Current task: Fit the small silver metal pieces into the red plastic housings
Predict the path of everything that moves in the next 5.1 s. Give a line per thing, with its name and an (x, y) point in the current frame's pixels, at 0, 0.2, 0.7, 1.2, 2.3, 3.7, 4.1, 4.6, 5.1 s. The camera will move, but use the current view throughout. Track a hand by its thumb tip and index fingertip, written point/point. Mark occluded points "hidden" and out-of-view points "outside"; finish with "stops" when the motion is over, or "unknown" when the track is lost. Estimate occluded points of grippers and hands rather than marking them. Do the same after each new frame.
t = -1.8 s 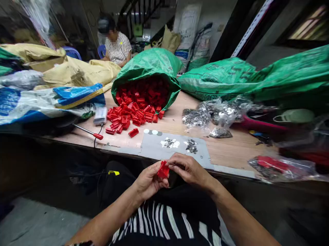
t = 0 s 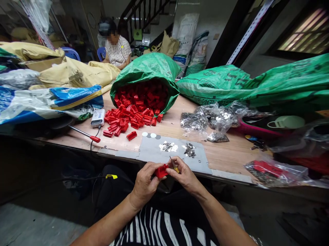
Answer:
red plastic housing: (161, 172) (162, 173) (160, 172) (153, 165) (157, 162) (157, 160) (157, 160) (153, 161) (157, 167)
small yellow-handled screwdriver: (174, 167) (174, 168) (170, 168) hidden (169, 164) (166, 163) (168, 165) (170, 166) (168, 167)
left hand: (164, 176)/(167, 165) (165, 177)/(167, 166) (163, 177)/(163, 167) (155, 165)/(155, 159) (158, 162)/(157, 151) (161, 165)/(163, 154) (162, 165)/(163, 155) (161, 163)/(157, 155) (155, 159)/(158, 162)
right hand: (166, 168)/(170, 166) (167, 170)/(169, 165) (167, 173)/(166, 169) (169, 150)/(167, 150) (163, 168)/(163, 167) (168, 164)/(164, 163) (165, 164)/(162, 164) (171, 167)/(166, 163) (166, 174)/(160, 162)

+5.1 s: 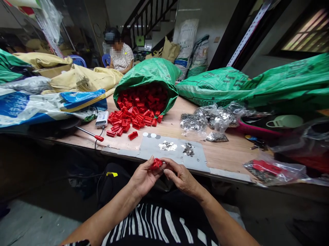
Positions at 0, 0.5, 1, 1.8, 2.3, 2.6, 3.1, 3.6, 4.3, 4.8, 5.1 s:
red plastic housing: (133, 135) (133, 135) (133, 135) (133, 135) (134, 137) (146, 157) (156, 168) (155, 166) (152, 161) (156, 160) (157, 161)
small yellow-handled screwdriver: (167, 165) (165, 166) (163, 167) hidden hidden (156, 157) (186, 149) (180, 152) (171, 157) (168, 164) (169, 163)
left hand: (154, 156)/(157, 160) (153, 157)/(157, 160) (153, 161)/(155, 164) (153, 168)/(154, 170) (153, 169)/(155, 168) (149, 165)/(139, 155) (159, 171)/(158, 163) (158, 169)/(156, 161) (154, 161)/(151, 149) (157, 161)/(156, 150) (158, 164)/(157, 152)
right hand: (164, 170)/(158, 160) (165, 164)/(159, 162) (159, 167)/(156, 168) (143, 145)/(140, 141) (138, 141)/(134, 138) (150, 158)/(146, 158) (180, 149)/(178, 149) (174, 142)/(174, 143) (166, 158)/(163, 157) (162, 168)/(159, 168) (164, 166)/(164, 165)

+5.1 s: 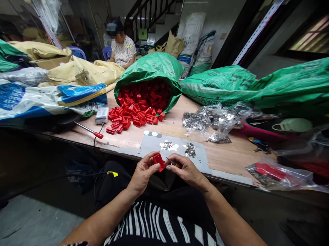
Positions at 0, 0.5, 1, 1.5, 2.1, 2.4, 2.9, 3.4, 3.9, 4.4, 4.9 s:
red plastic housing: (159, 162) (156, 160) (160, 152) (154, 144) (160, 154) (160, 156) (160, 158) (161, 160) (160, 159) (162, 161) (163, 162)
small yellow-handled screwdriver: (171, 163) (172, 164) (191, 145) (190, 143) (174, 153) (172, 156) (173, 158) stops
left hand: (160, 164)/(159, 152) (160, 164)/(156, 152) (162, 155)/(165, 145) (159, 148)/(158, 139) (164, 158)/(161, 148) (164, 159)/(161, 150) (164, 160)/(162, 151) (163, 162)/(163, 152) (165, 163)/(162, 153) (165, 165)/(163, 155) (165, 166)/(164, 156)
right hand: (166, 167)/(166, 165) (168, 165)/(165, 163) (190, 147)/(190, 147) (188, 143)/(187, 144) (168, 152)/(168, 152) (167, 155)/(165, 154) (169, 158)/(166, 156) (170, 160)/(166, 157) (170, 160)/(165, 159) (169, 160)/(169, 162) (170, 160)/(170, 163)

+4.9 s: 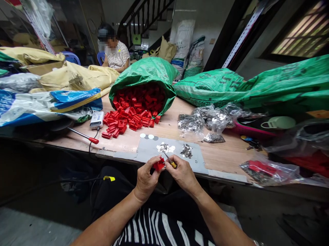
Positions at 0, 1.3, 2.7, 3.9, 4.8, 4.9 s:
left hand: (162, 168)/(161, 158) (163, 169)/(162, 159) (164, 166)/(165, 168) (164, 172)/(164, 162) stops
right hand: (167, 162)/(166, 165) (169, 163)/(169, 167) (169, 165)/(168, 167) (170, 168)/(173, 172) stops

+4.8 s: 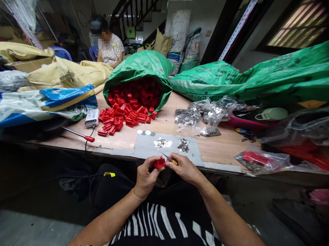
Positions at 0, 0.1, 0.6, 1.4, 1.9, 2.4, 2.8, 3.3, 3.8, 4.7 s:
red plastic housing: (159, 163) (160, 163) (161, 165) (161, 166) (162, 172) (148, 158) (145, 155) (148, 157) (150, 158) (149, 153)
small yellow-handled screwdriver: (171, 161) (171, 161) (173, 160) (172, 161) (170, 166) (168, 149) (166, 151) (163, 153) (163, 158) (159, 156)
left hand: (163, 167)/(160, 158) (162, 168)/(160, 158) (164, 169)/(163, 160) (165, 171)/(163, 161) (165, 177)/(163, 166) (150, 161)/(146, 153) (146, 157)/(143, 147) (148, 156)/(147, 146) (152, 158)/(151, 147) (153, 157)/(154, 148)
right hand: (167, 162)/(169, 165) (166, 162)/(169, 165) (165, 163)/(169, 163) (164, 165)/(169, 164) (165, 172)/(168, 168) (160, 150)/(161, 150) (160, 148)/(159, 148) (155, 153)/(156, 156) (156, 163)/(156, 163) (159, 158)/(155, 157)

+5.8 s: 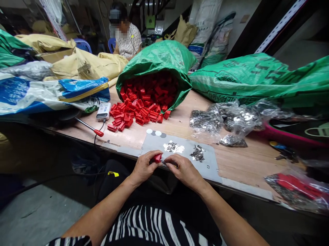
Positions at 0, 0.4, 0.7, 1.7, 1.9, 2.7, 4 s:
red plastic housing: (157, 158) (158, 158) (157, 158) (162, 171) (163, 173) hidden hidden
small yellow-handled screwdriver: (166, 163) (165, 163) (166, 165) (172, 173) hidden hidden hidden
left hand: (161, 163)/(163, 153) (162, 163)/(164, 154) (160, 163)/(162, 154) (158, 162)/(162, 165) (159, 164)/(163, 167) (158, 167)/(160, 166) (162, 170)/(163, 170)
right hand: (168, 164)/(164, 163) (167, 164)/(163, 163) (165, 164)/(162, 164) (170, 176)/(164, 167) (172, 174)/(164, 169) (160, 164)/(155, 162) (150, 144)/(146, 143)

